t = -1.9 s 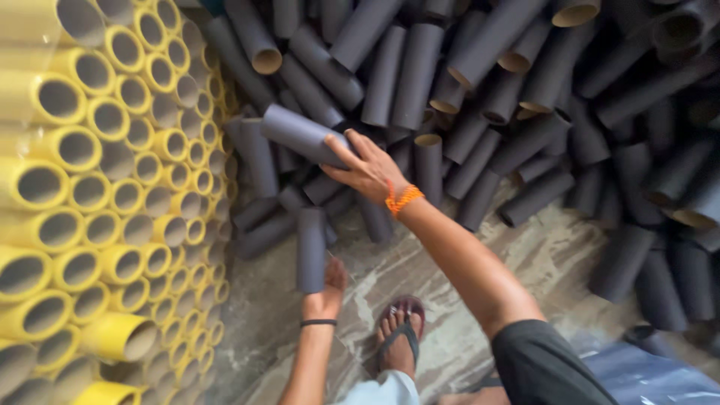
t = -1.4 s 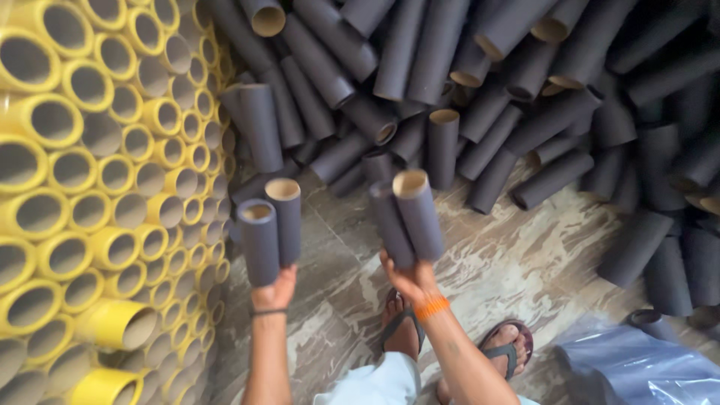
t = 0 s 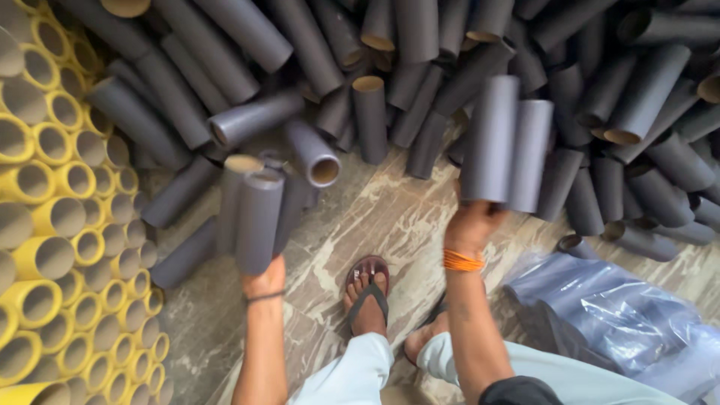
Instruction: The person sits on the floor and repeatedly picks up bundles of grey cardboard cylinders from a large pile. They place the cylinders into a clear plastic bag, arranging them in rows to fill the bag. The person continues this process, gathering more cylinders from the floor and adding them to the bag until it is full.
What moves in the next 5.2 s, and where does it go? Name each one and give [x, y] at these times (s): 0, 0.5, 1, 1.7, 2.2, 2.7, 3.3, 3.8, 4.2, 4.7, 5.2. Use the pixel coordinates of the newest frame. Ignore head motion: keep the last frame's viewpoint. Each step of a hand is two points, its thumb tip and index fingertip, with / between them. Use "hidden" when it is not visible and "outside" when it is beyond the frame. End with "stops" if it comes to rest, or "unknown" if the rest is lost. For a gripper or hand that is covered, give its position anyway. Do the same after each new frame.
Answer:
bundle of grey cardboard tubes: [259, 214] [288, 200] [312, 243] [510, 266] [456, 302] [439, 254] [236, 313] [220, 316] [230, 315] [274, 277] outside
bundle of grey cardboard tubes: [506, 146] [487, 137] [491, 277] outside outside outside [513, 271] [609, 168] [525, 169] [520, 290] outside
left hand: [248, 235]/[247, 221] [271, 231]/[265, 216] [338, 275]/[349, 268] [507, 334]/[552, 336] [468, 392]/[495, 376] [455, 333]/[474, 316] [251, 347]/[251, 327] [237, 344]/[234, 324] [248, 332]/[244, 314] [292, 315]/[297, 289] outside
right hand: [485, 189]/[502, 183] [473, 177]/[490, 167] [502, 303]/[493, 289] outside outside outside [515, 290]/[521, 268] [571, 230]/[578, 226] [511, 217]/[504, 211] [517, 314]/[512, 298] outside

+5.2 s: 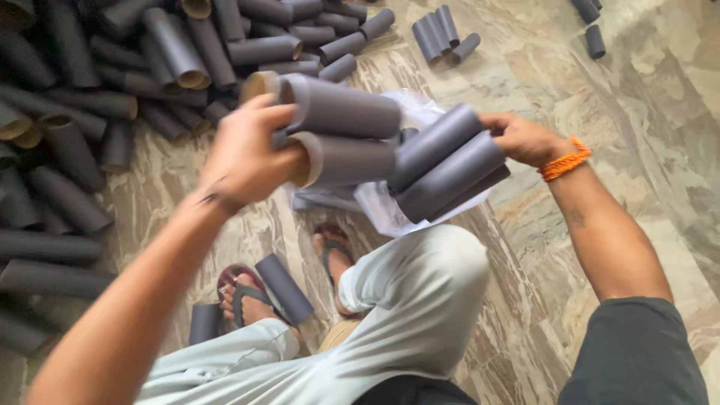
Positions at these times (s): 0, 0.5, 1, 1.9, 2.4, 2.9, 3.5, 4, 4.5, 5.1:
clear plastic bag: [394, 186] [394, 186] [394, 186] [377, 143] [381, 127] [382, 112] [369, 89] [315, 111] [299, 124] [311, 117]
bundle of grey cardboard tubes: [324, 129] [359, 125] [346, 132] [346, 132] [346, 132] [346, 132] [346, 132] hidden hidden hidden
bundle of grey cardboard tubes: [448, 164] [439, 126] [418, 135] [418, 135] [418, 135] [418, 135] [418, 135] hidden hidden hidden
left hand: [298, 153]/[297, 117] [395, 164]/[403, 152] [332, 68]/[314, 94] [334, 89]/[311, 85] [313, 65]/[303, 54] [267, 85]/[262, 81] [264, 64]/[264, 56] [282, 65]/[290, 57] [293, 77]/[299, 61] [301, 84]/[300, 59]
right hand: [475, 146]/[455, 130] [417, 176]/[422, 162] [484, 128]/[461, 134] [458, 103]/[477, 89] [472, 114]/[478, 114] [524, 129]/[522, 126] [394, 167]/[387, 119] [399, 110]/[378, 98] [294, 167]/[281, 140] [372, 142]/[360, 129]

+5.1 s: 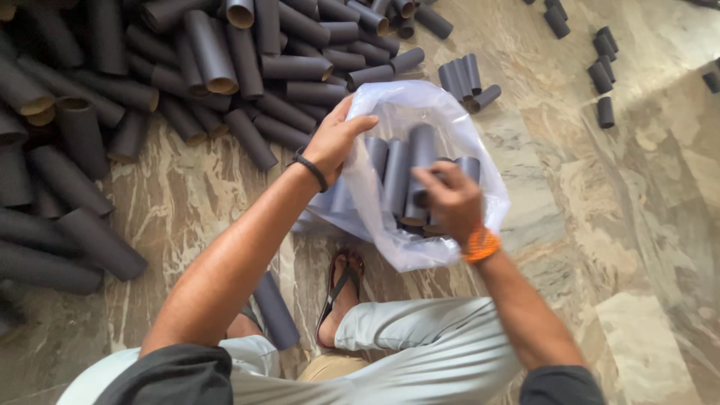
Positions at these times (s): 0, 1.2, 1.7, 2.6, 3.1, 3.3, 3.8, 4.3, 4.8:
clear plastic bag: [405, 178] [390, 189] [395, 194] [377, 168] stops
bundle of grey cardboard tubes: hidden hidden hidden [178, 354] [156, 376] [155, 389] [149, 397] [107, 315] outside
grey cardboard tube: [276, 312] [276, 312] [276, 312] [286, 324] hidden hidden hidden hidden hidden
left hand: [369, 121]/[371, 94] [491, 232]/[493, 220] [491, 232]/[494, 214] outside/[148, 389] [139, 398]/[138, 376] outside/[128, 389] outside [66, 367]/[61, 352] outside
right hand: [421, 189]/[413, 175] [547, 217]/[544, 211] [548, 212]/[561, 203] [282, 301]/[278, 286] unknown

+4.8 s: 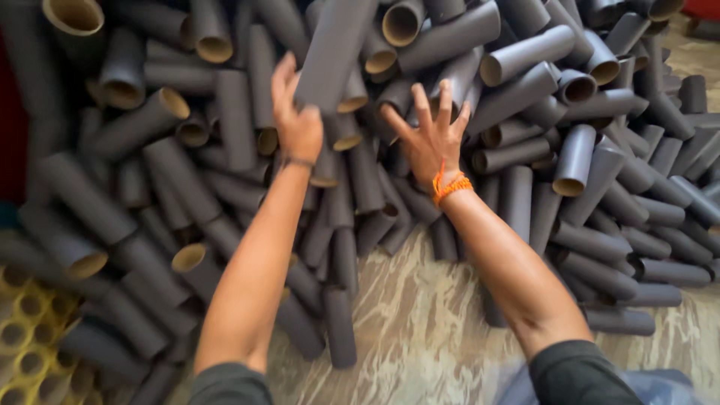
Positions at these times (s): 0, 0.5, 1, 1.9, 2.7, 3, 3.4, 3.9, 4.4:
bundle of grey cardboard tubes: [335, 51] [324, 39] [377, 242] [318, 362] [336, 306] [315, 299] [320, 299] [298, 344] [302, 367]
bundle of grey cardboard tubes: [433, 99] [406, 95] [423, 215] [410, 387] [437, 302] [397, 212] [411, 276] [422, 302] [444, 359]
left hand: [305, 107]/[305, 72] [308, 54]/[306, 36] [350, 258]/[350, 244] [288, 372]/[296, 358] [284, 330]/[291, 316] [299, 326]/[303, 315] [299, 330]/[306, 317] [292, 375]/[293, 363] [290, 374]/[280, 361]
right hand: [399, 142]/[391, 104] [405, 119]/[395, 98] [430, 261]/[427, 243] [447, 400]/[429, 389] [451, 323]/[437, 305] [410, 236]/[399, 227] [412, 309]/[432, 293] [440, 334]/[440, 316] [458, 381]/[460, 364]

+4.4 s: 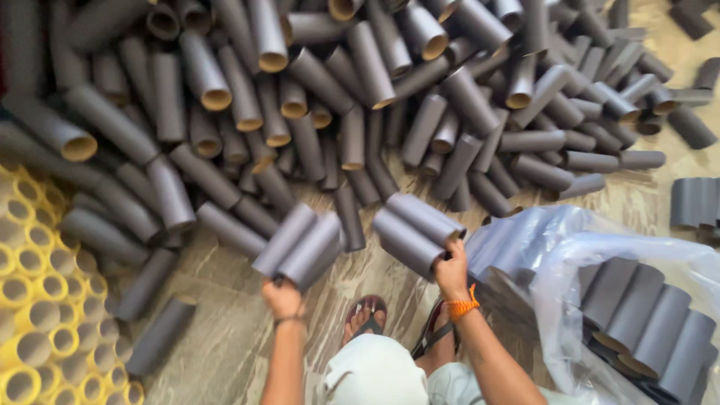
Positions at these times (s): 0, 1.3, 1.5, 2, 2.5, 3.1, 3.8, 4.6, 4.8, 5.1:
clear plastic bag: [596, 298] [596, 298] [596, 298] [596, 298] [523, 280] [546, 293] [600, 300] [607, 310] [627, 327] [703, 379]
bundle of grey cardboard tubes: [299, 247] [670, 316] outside stops
bundle of grey cardboard tubes: [419, 234] outside outside stops
left hand: [290, 268]/[280, 260] [594, 357]/[621, 340] [578, 302]/[581, 283] [586, 182]/[532, 199] [585, 217]/[574, 191] [549, 265]/[546, 245] [613, 231]/[610, 204] outside outside/[707, 394] [695, 325]/[709, 286]
right hand: [432, 254]/[432, 240] [609, 381]/[635, 365] outside outside/[664, 334] [690, 336]/[684, 336] outside outside outside outside outside

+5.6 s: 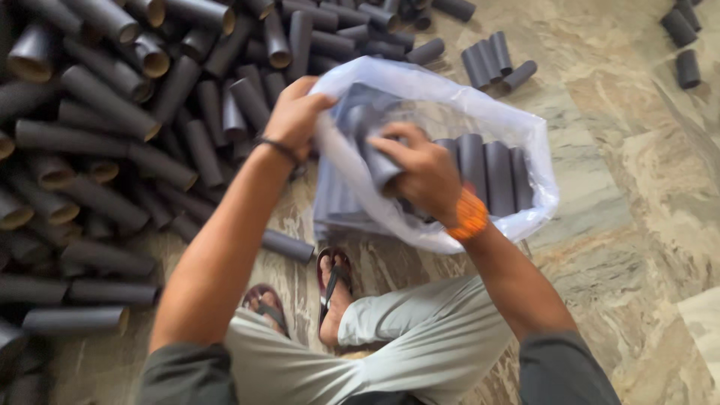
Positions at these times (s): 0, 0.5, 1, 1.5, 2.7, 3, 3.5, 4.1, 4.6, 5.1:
clear plastic bag: [428, 158] [428, 153] [450, 157] stops
grey cardboard tube: [377, 150] [342, 171] hidden hidden hidden hidden hidden hidden hidden hidden
bundle of grey cardboard tubes: hidden hidden [209, 236] [203, 319] [155, 317] [178, 354] [121, 281] [201, 225] [231, 232] [242, 240]
bundle of grey cardboard tubes: hidden hidden [291, 226] [192, 166] [280, 214] [290, 190] [300, 170] [270, 174] [265, 184] [280, 202]
left hand: [326, 102]/[330, 87] [338, 74]/[338, 54] [226, 277]/[200, 248] [214, 327]/[207, 319] [166, 341]/[163, 327] [175, 373]/[173, 364] [117, 307]/[116, 292] [199, 249]/[198, 243] [240, 252]/[237, 248] [254, 263]/[253, 259]
right hand: [395, 183]/[385, 149] [362, 127]/[365, 105] [317, 243]/[289, 239] [217, 185]/[212, 185] [301, 209]/[293, 212] [302, 196]/[289, 196] [315, 183]/[299, 184] [279, 202]/[290, 183] [281, 192]/[282, 181] [282, 225]/[290, 212]

